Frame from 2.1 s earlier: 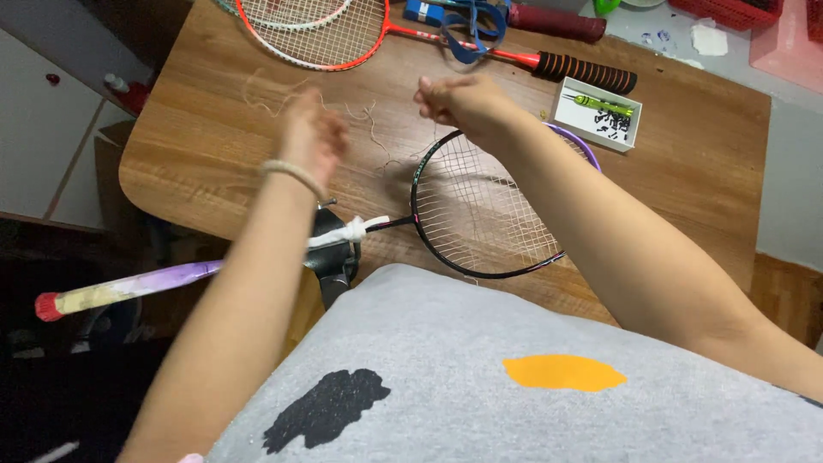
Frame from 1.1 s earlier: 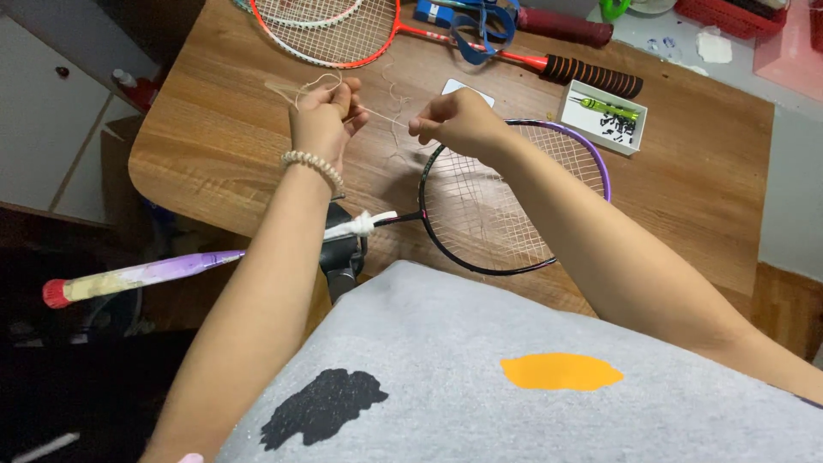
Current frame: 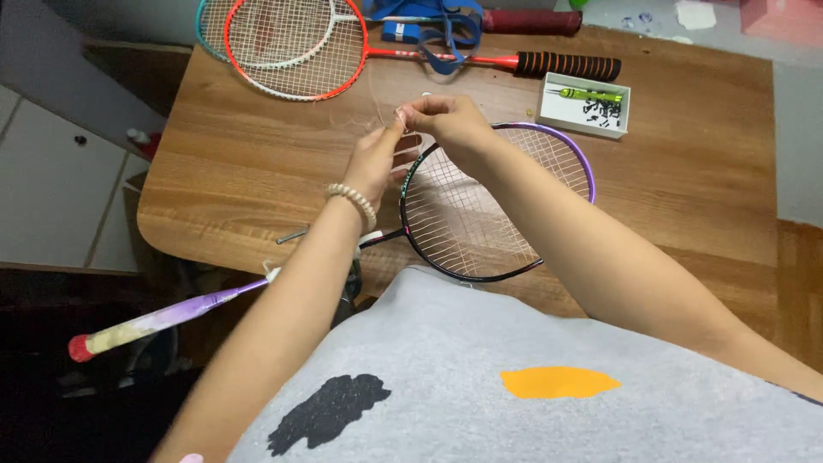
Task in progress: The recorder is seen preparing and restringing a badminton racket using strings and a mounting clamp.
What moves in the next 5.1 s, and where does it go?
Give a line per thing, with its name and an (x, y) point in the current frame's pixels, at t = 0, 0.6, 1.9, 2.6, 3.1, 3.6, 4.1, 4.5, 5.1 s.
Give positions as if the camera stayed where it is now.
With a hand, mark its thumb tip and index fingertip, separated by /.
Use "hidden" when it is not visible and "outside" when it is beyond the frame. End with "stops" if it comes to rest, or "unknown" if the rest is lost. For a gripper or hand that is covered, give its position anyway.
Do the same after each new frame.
thin white racket string: (383, 116) (382, 142) (336, 124) (294, 140) (281, 152) (353, 145) (354, 149) (354, 149) (368, 153)
left hand: (398, 112)/(415, 124) (393, 144)/(398, 165) (377, 139)/(387, 142) (239, 151)/(256, 155) (246, 163)/(255, 166) (311, 150)/(333, 160) (410, 185)/(390, 170) (416, 206)/(407, 180) (458, 281)/(440, 270)
right hand: (405, 113)/(401, 115) (397, 138)/(393, 142) (345, 96)/(341, 97) outside/(735, 314) unknown

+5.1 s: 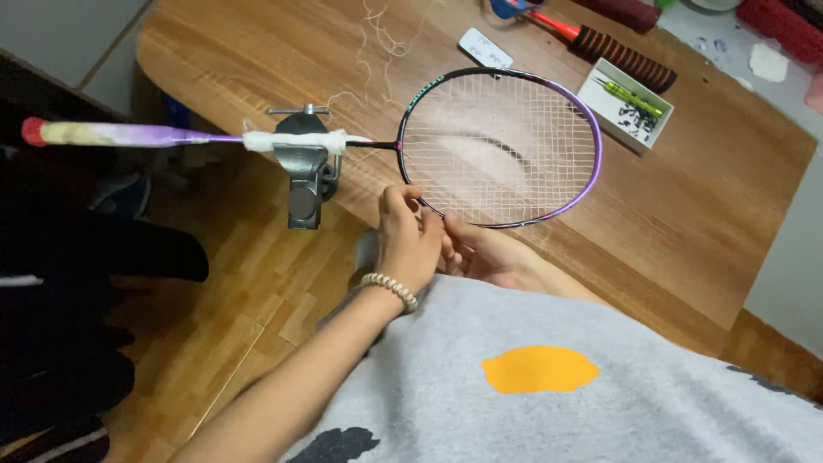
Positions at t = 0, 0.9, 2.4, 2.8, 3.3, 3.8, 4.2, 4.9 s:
thin white racket string: (383, 64) (391, 73) (432, 236) (443, 240) (441, 250) (435, 262) (429, 273) (443, 255)
left hand: (425, 209)/(411, 192) (451, 233)/(448, 229) (424, 245)/(446, 234) (433, 250)/(445, 256) (424, 235)/(444, 253) (432, 284)/(431, 286) (424, 314)/(419, 312) (443, 231)/(449, 226)
right hand: (449, 216)/(439, 226) (479, 240)/(471, 243) (449, 262)/(438, 257) (457, 249)/(445, 251) (446, 277)/(443, 285) (458, 249)/(441, 246) (455, 240)/(449, 250) (445, 272)/(441, 278)

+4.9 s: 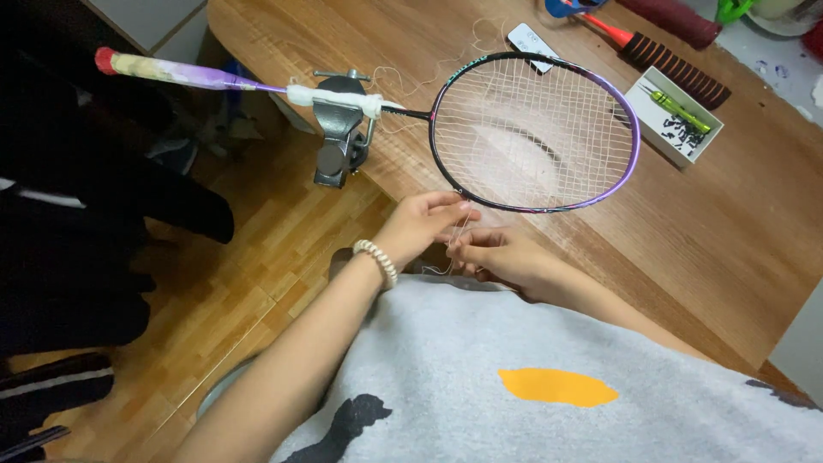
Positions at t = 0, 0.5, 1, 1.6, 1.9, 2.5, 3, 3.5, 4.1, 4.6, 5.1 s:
thin white racket string: (457, 238) (449, 237) (454, 254) (435, 253) (437, 255) (428, 245) (449, 231) (465, 226) (458, 250) (459, 235) (432, 239)
left hand: (460, 207)/(467, 205) (444, 213)/(449, 215) (450, 233)/(452, 236) (410, 287)/(415, 287) (406, 289)/(410, 287) (388, 278)/(390, 276) (453, 211)/(463, 218) (446, 210)/(452, 218) (442, 244)/(444, 250) (465, 201)/(470, 213) (420, 252)/(423, 264)
right hand: (457, 249)/(452, 255) (460, 250)/(458, 257) (470, 245)/(469, 245) (464, 224)/(452, 230) (462, 225)/(450, 225) (455, 220)/(452, 224) (451, 246)/(447, 251) (472, 245)/(478, 243) (472, 209)/(457, 206) (458, 254)/(456, 261) (471, 210)/(458, 212)

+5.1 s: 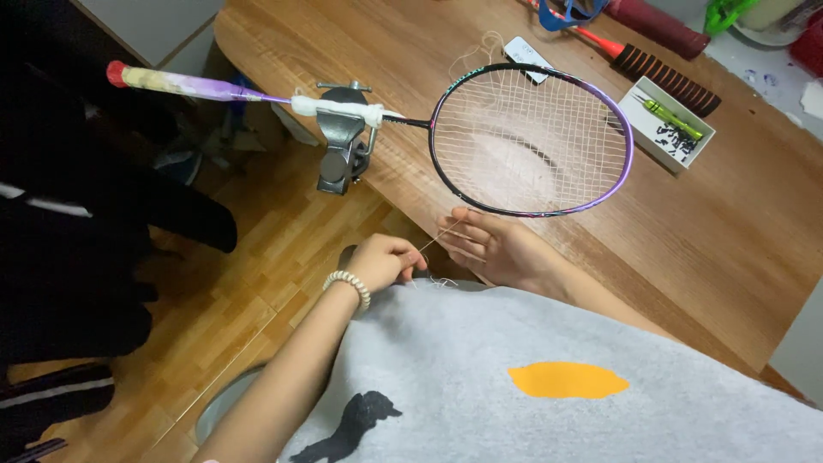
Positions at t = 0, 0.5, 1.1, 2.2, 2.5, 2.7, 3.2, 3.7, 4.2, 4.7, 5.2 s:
thin white racket string: (431, 243) (452, 241) (431, 246) (428, 246) (427, 256) (439, 246) (446, 229) (404, 240) (395, 228) (398, 270) (440, 234)
left hand: (419, 256)/(422, 268) (453, 216)/(464, 220) (409, 253)/(410, 263) (420, 259)/(418, 261) (396, 268)/(392, 272) (423, 236)/(422, 234) (449, 210)/(460, 223) (377, 249)/(381, 259) (339, 233)/(346, 244) (350, 241)/(357, 247) (442, 219)/(447, 217)
right hand: (470, 214)/(456, 216) (463, 262)/(456, 268) (470, 214)/(458, 229) (469, 220)/(453, 215) (486, 204)/(471, 197) (466, 231)/(451, 211) (455, 246)/(437, 241) (469, 212)/(455, 209) (471, 208)/(461, 204) (472, 212)/(465, 223) (449, 244)/(445, 252)

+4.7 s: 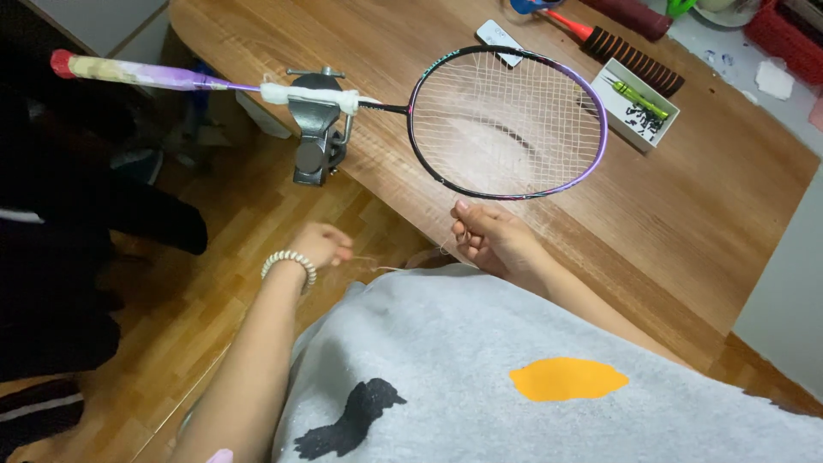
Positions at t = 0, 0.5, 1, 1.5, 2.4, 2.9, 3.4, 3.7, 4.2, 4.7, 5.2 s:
thin white racket string: (392, 266) (433, 228) (416, 235) (382, 215) (390, 224) (407, 236) (449, 203) (452, 185) (453, 176) (465, 120) (477, 72)
left hand: (339, 240)/(347, 245) (433, 213)/(437, 211) (409, 225)/(414, 227) (364, 225)/(370, 227) (345, 228)/(351, 230) (324, 240)/(333, 228) (391, 96)/(409, 105) (391, 100)/(402, 110) (401, 102)/(403, 100) (430, 71)/(429, 71) (473, 62)/(465, 71)
right hand: (463, 205)/(457, 217) (440, 238)/(437, 247) (428, 248)/(424, 252) (443, 206)/(423, 199) (465, 197)/(449, 205) (475, 162)/(455, 163) (471, 55)/(470, 56) (471, 62)/(479, 62) (471, 59)/(480, 59) (477, 71)/(475, 82) (479, 56)/(471, 67)

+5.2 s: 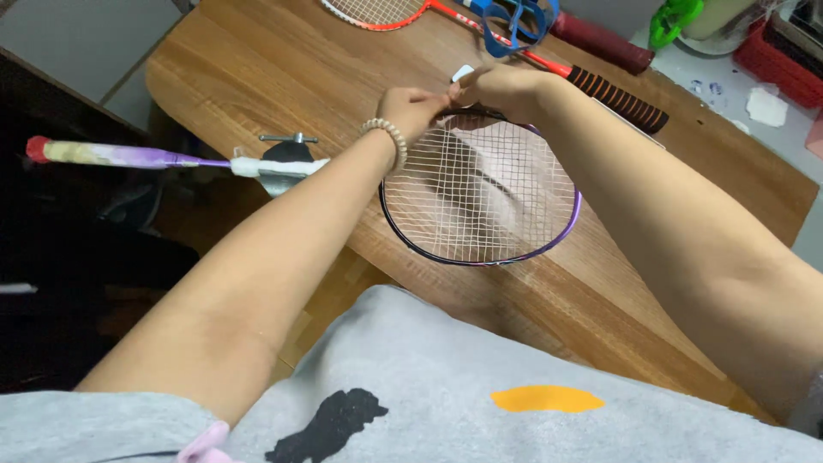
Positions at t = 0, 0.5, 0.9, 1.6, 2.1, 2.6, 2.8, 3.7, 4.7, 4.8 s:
thin white racket string: (450, 109) (448, 96) (450, 99) (461, 79) (452, 79) (447, 88) (445, 87) (434, 68) (427, 61) (425, 53)
left hand: (446, 98)/(439, 106) (444, 78)/(435, 78) (448, 99)/(441, 103) (456, 87)/(448, 81) (441, 83)/(441, 71) (446, 71)/(445, 62) (443, 75)/(440, 63) (425, 27)/(401, 11) (423, 15)/(423, 10) (416, 2)/outside
right hand: (451, 95)/(444, 104) (447, 93)/(445, 105) (461, 75)/(457, 83) (466, 57)/(468, 62) (464, 74)/(462, 64) (442, 98)/(445, 101) (445, 91)/(455, 101) (442, 95)/(450, 102) (436, 72)/(440, 77) (434, 79)/(438, 82)

